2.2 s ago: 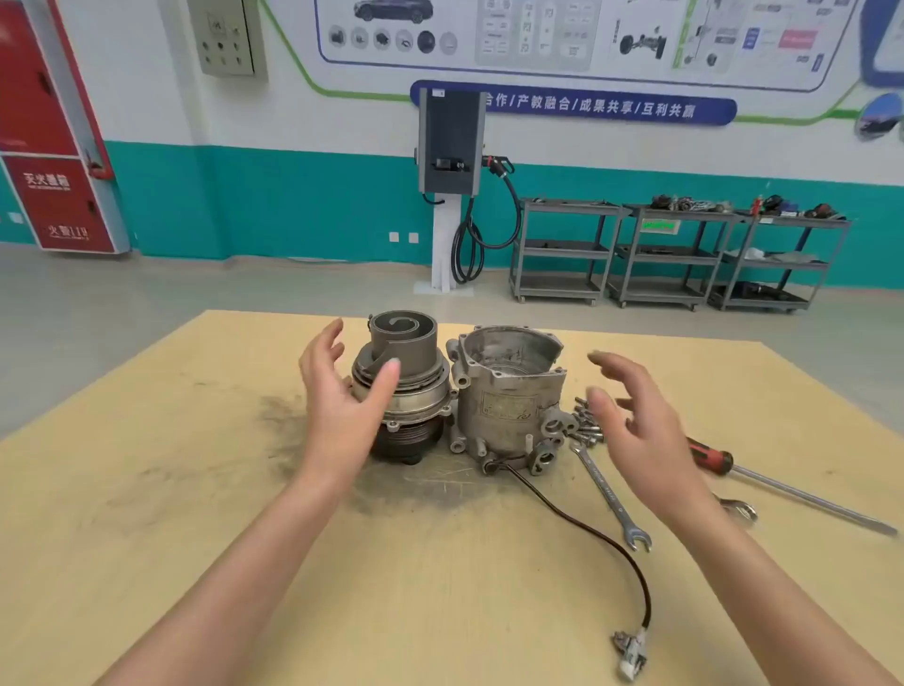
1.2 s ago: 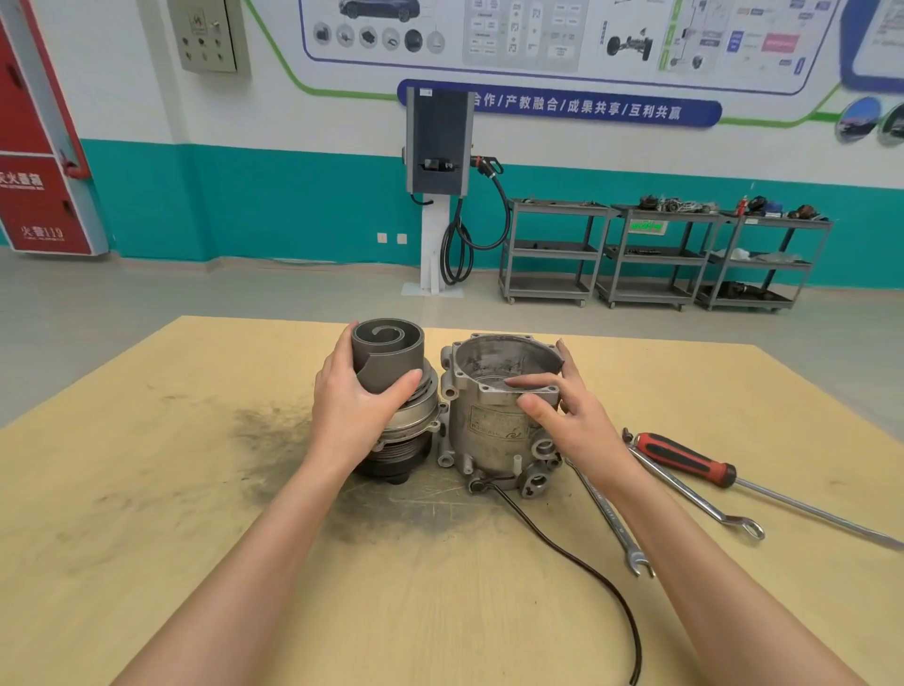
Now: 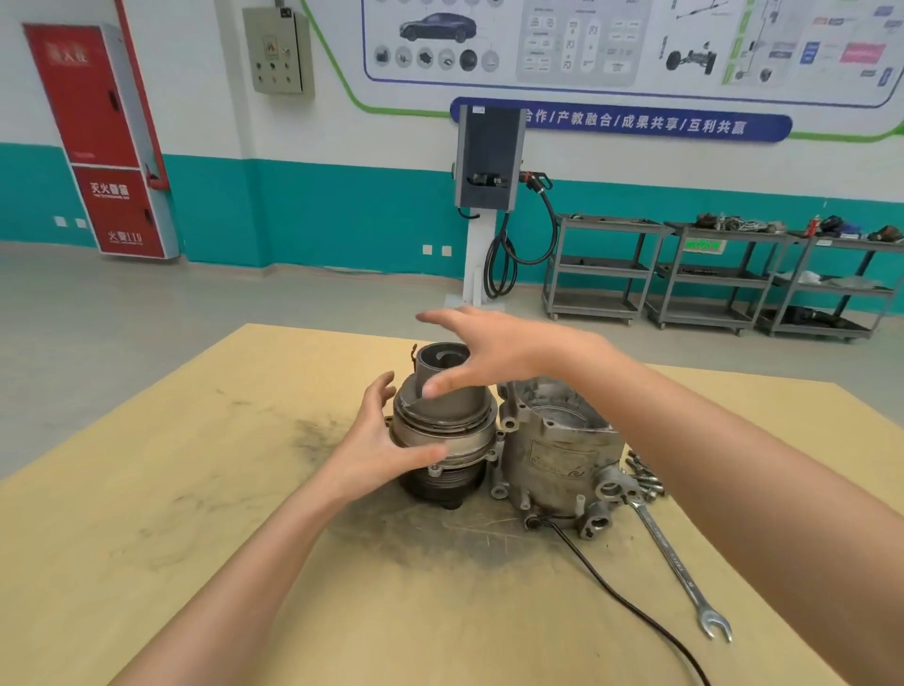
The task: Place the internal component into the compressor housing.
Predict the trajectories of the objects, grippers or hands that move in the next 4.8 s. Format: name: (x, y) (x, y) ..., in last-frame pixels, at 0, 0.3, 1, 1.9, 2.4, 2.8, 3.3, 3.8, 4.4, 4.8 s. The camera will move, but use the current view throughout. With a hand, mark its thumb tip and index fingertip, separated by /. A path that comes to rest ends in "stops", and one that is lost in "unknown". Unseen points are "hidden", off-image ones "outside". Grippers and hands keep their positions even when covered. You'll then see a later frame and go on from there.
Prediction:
gray metal spiral scroll: (444, 382) (439, 386) (463, 285) (581, 320) (590, 324) (578, 354) (579, 363) (574, 366) (562, 412) (565, 410)
left hand: (450, 452)/(395, 370) (451, 470)/(393, 383) (459, 437)/(386, 348) (621, 365)/(544, 269) (631, 338)/(562, 299) (612, 358)/(555, 303) (610, 365)/(555, 294) (594, 342)/(536, 272) (526, 344)/(499, 305) (520, 340)/(499, 305)
right hand: (415, 387)/(415, 309) (400, 399)/(410, 344) (430, 246)/(447, 236) (610, 261)/(568, 308) (590, 294)/(591, 260) (585, 328)/(567, 294) (567, 352)/(553, 290) (575, 347)/(579, 282) (570, 424)/(547, 361) (558, 397)/(570, 377)

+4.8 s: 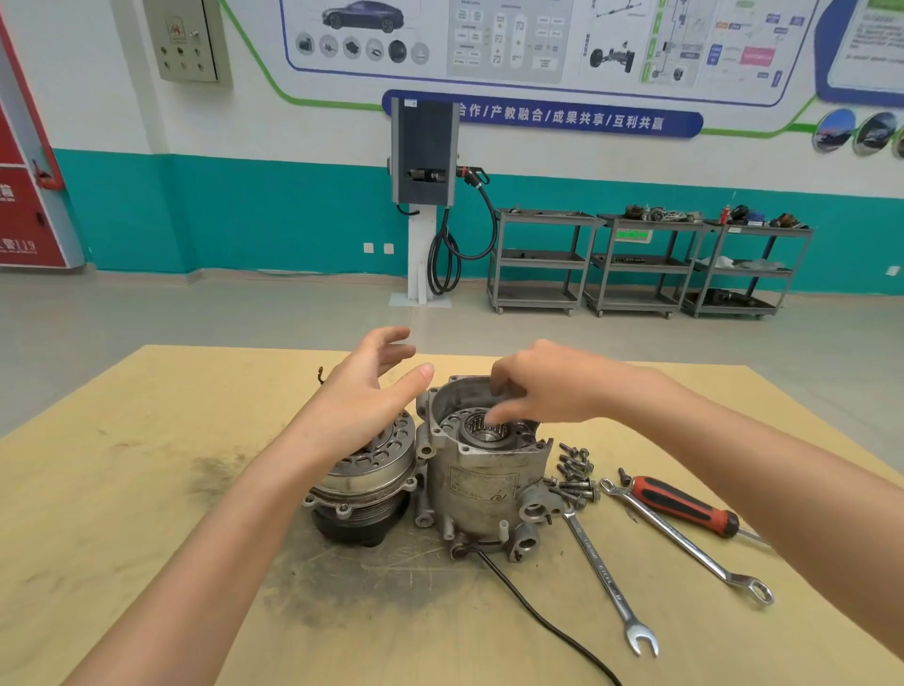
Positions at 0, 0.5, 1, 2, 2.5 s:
left hand: (428, 362)/(408, 321) (390, 366)/(373, 324) (357, 384)/(346, 343) (337, 481)/(295, 388) (356, 533)/(305, 421)
right hand: (477, 417)/(492, 392) (472, 444)/(484, 409) (468, 442)/(484, 411) (460, 440)/(483, 408) (337, 438)/(334, 385)

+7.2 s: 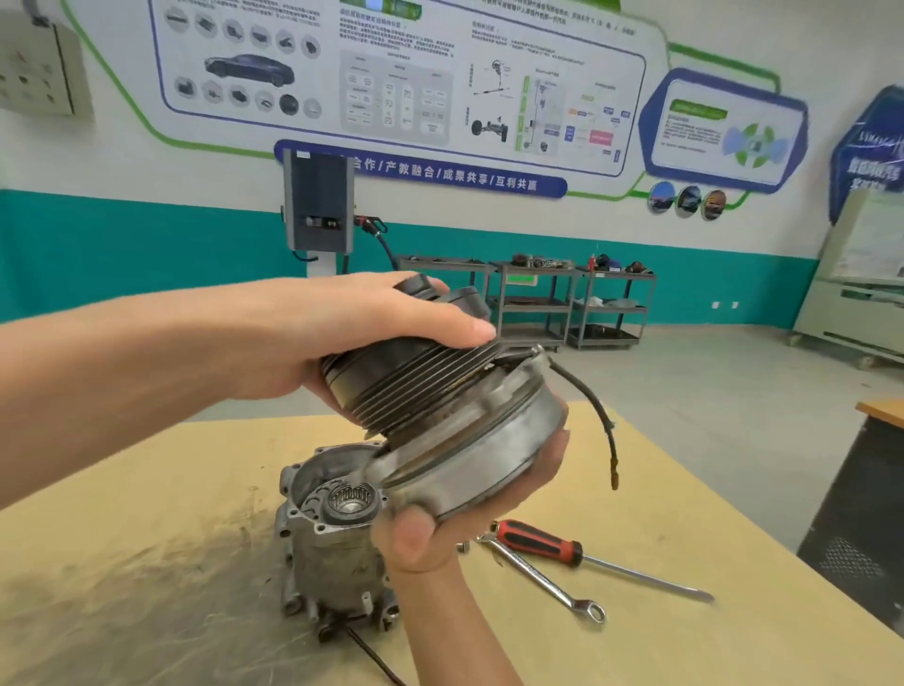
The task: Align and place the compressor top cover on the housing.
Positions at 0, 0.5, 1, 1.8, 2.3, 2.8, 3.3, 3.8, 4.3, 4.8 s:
compressor top cover with black pulley: hidden hidden (194, 405) (346, 346) (388, 364) (267, 352) (326, 360) (358, 437) (354, 438) (358, 445)

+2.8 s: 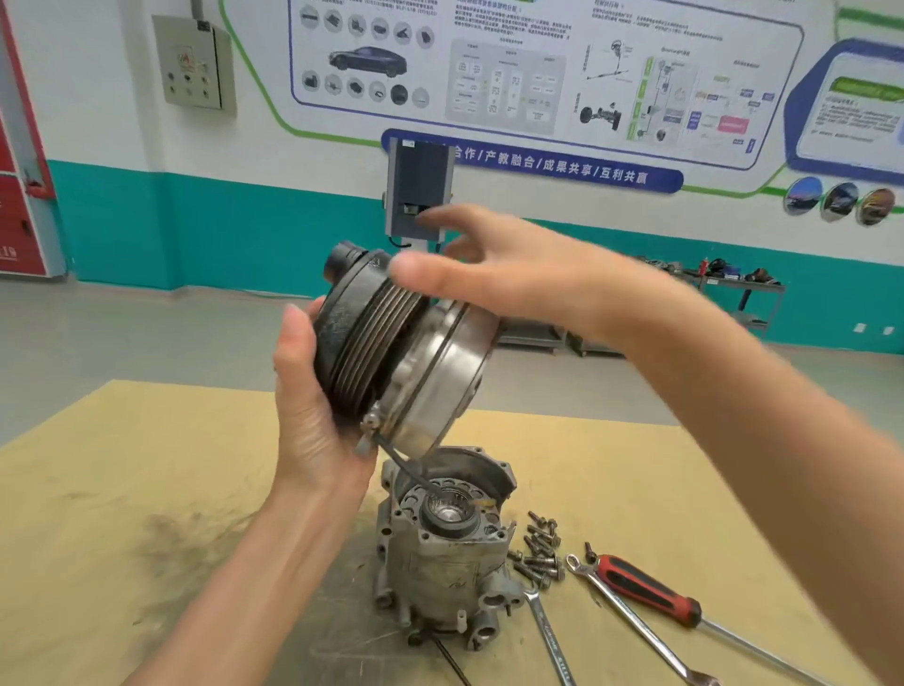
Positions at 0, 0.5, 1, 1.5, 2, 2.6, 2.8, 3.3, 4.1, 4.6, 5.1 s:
compressor top cover with black pulley: (403, 354) (453, 366) (474, 450) (466, 449) (468, 455) stops
left hand: (322, 300)/(369, 296) (449, 314)/(433, 269) (508, 425)/(469, 347) (500, 434)/(456, 359) (502, 448)/(459, 374) (462, 446)/(445, 387) (467, 449)/(459, 393) (491, 449)/(457, 394) (499, 453)/(454, 396) (495, 461)/(452, 395) (458, 416)/(438, 390)
right hand: (376, 267)/(408, 212) (457, 343)/(503, 233) (498, 440)/(532, 348) (484, 444)/(509, 351) (481, 452)/(501, 369) (497, 464)/(504, 366) (483, 469)/(508, 369) (488, 440)/(511, 372) (488, 444)/(500, 369) (489, 451)/(501, 370) (500, 453)/(500, 369)

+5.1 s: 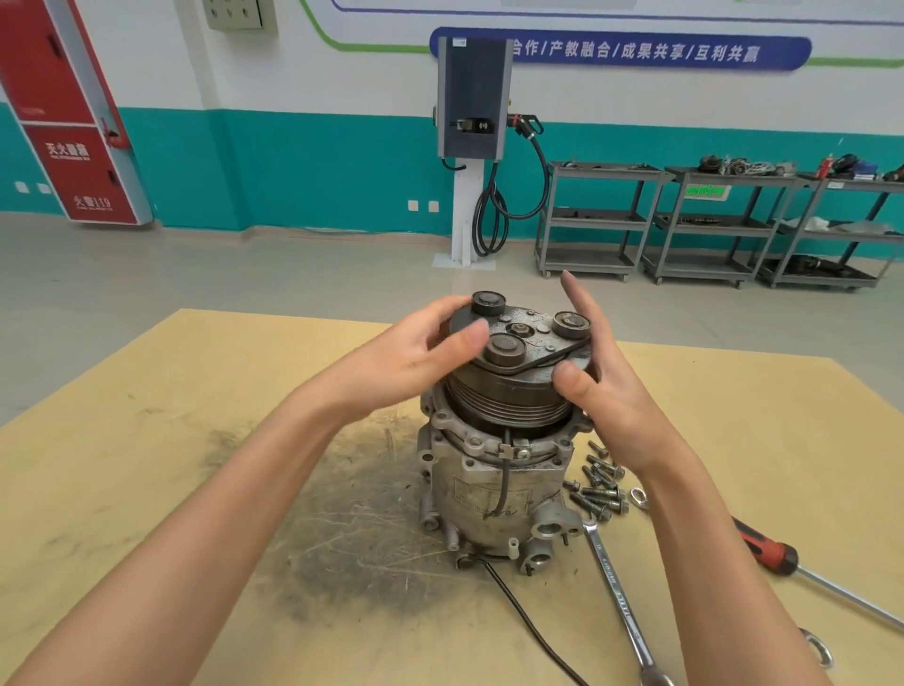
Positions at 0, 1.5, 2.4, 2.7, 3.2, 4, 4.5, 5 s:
left hand: (498, 324)/(482, 303) (508, 386)/(500, 335) (503, 384)/(503, 338) (489, 394)/(494, 343) (503, 390)/(503, 340) (493, 386)/(495, 332) (483, 380)/(487, 326) (485, 372)/(493, 326)
right hand: (550, 368)/(555, 273) (498, 397)/(563, 273) (507, 391)/(556, 282) (499, 394)/(546, 272) (503, 383)/(552, 278) (498, 393)/(546, 287) (491, 394)/(540, 281) (487, 402)/(538, 297)

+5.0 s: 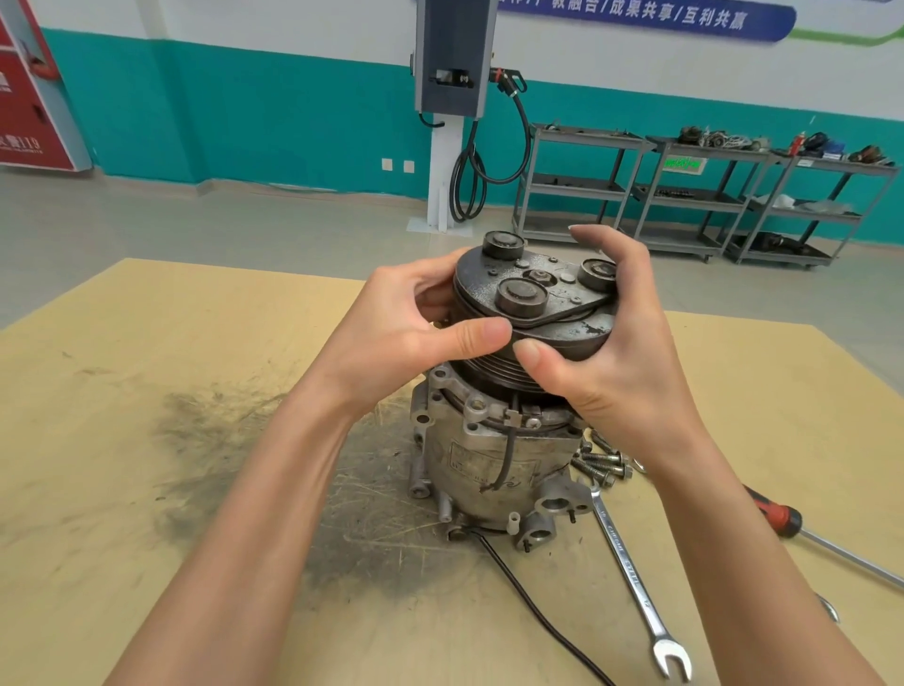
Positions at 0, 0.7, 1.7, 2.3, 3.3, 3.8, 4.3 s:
left hand: (517, 315)/(512, 268) (517, 331)/(511, 272) (548, 314)/(500, 244) (563, 300)/(497, 241) (545, 306)/(495, 247) (549, 373)/(491, 265) (552, 363)/(480, 246)
right hand: (510, 355)/(566, 235) (521, 350)/(565, 239) (540, 323)/(586, 216) (537, 310)/(573, 219) (567, 342)/(539, 274) (548, 372)/(535, 283) (552, 364)/(541, 275)

